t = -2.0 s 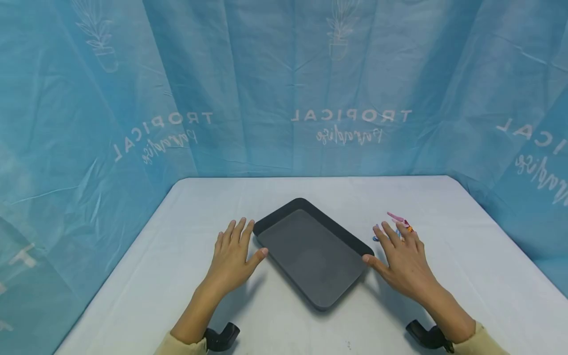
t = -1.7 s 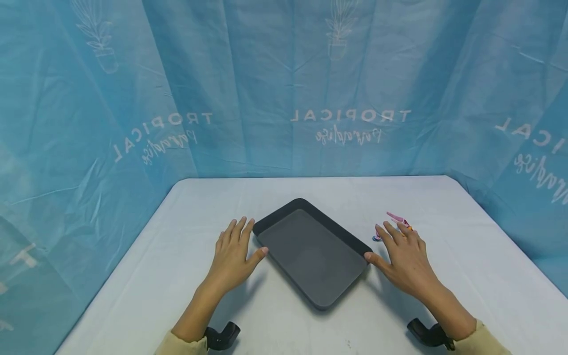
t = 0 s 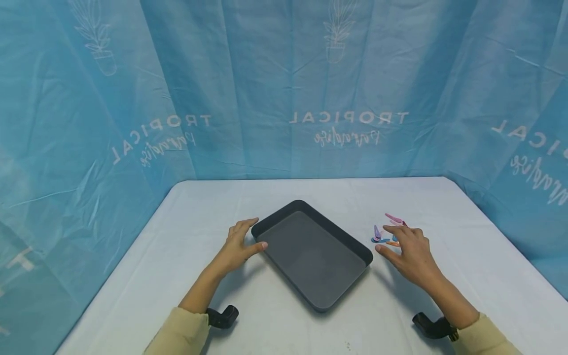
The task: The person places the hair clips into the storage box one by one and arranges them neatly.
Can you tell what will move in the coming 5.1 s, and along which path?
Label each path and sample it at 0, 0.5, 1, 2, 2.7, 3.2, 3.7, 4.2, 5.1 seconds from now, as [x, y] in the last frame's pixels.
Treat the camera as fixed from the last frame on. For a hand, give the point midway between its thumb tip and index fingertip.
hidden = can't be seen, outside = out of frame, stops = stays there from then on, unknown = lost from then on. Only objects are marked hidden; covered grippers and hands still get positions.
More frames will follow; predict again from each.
dark gray rectangular tray: [311, 254] [311, 254] [311, 254] [313, 255] [319, 263] [321, 267] [321, 267] [321, 267] [325, 271]
purple hair clip: [377, 233] [377, 233] [377, 233] [377, 233] [376, 231] [376, 233] [377, 233] [373, 225] [332, 224]
left hand: [258, 231] [259, 229] [260, 231] [262, 233] [265, 240] [267, 243] stops
right hand: [374, 237] [375, 233] [373, 230] [369, 228] [366, 230] [366, 230] [366, 230] [365, 224] [323, 222]

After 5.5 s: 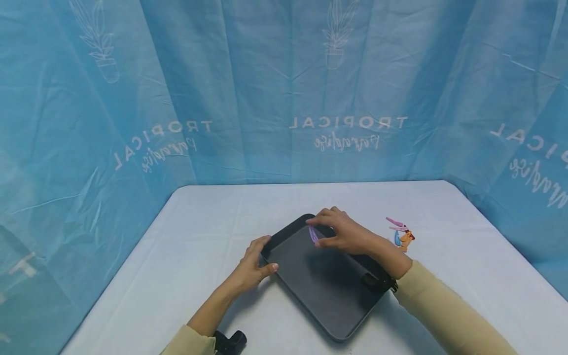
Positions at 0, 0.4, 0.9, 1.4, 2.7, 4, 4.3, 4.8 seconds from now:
purple hair clip: [313, 236] [303, 243] [294, 251] [292, 261] [292, 283] stops
right hand: [305, 233] [294, 241] [286, 250] [283, 259] [282, 282] [291, 269] [301, 255] [327, 235]

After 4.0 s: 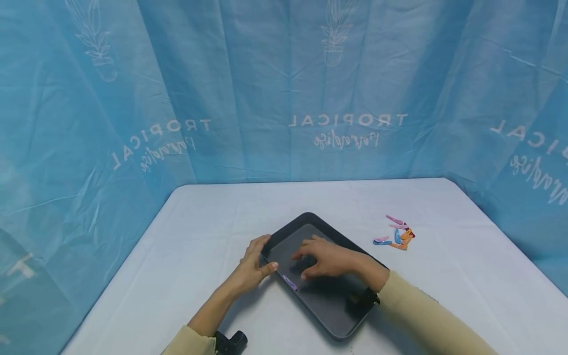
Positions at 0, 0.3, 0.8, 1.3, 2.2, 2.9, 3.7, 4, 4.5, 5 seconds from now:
blue hair clip: [398, 237] [398, 237] [398, 237] [398, 237] [398, 237] [398, 237] [396, 236] [396, 236] [394, 234] [382, 224]
right hand: [291, 268] [301, 254] [327, 233] [357, 220] [387, 227] [389, 233] [389, 235] [388, 236] [387, 232] [375, 224]

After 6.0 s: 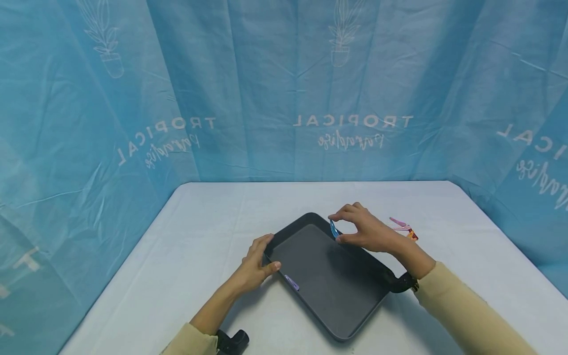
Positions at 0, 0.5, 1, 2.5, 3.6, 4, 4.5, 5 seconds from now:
blue hair clip: [334, 230] [317, 242] [307, 250] [297, 274] stops
right hand: [326, 229] [307, 239] [298, 247] [288, 273] [288, 277] [288, 275] [292, 260] [316, 237]

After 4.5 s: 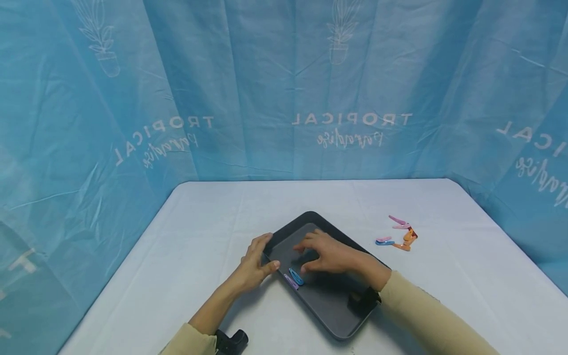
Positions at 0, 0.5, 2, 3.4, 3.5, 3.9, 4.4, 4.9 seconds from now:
orange hair clip: [408, 236] [408, 236] hidden [409, 235] [409, 235] [409, 235] [402, 229] [389, 222]
right hand: [291, 259] [315, 236] [395, 225] [400, 236] [401, 236] [401, 236] [393, 230] [382, 222]

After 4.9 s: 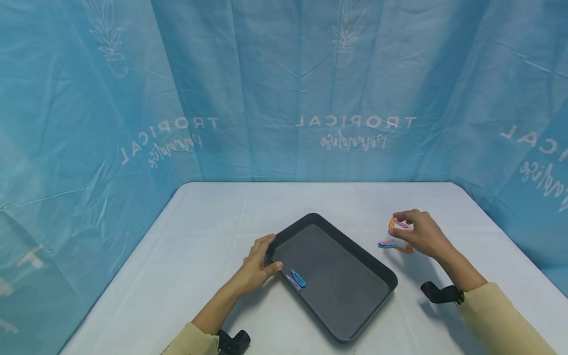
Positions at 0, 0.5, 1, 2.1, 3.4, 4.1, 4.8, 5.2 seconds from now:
orange hair clip: [392, 224] [371, 220] [348, 221] [310, 247] [304, 273] stops
right hand: [385, 225] [364, 220] [341, 222] [303, 247] [295, 271] [295, 274] [295, 270] [304, 252]

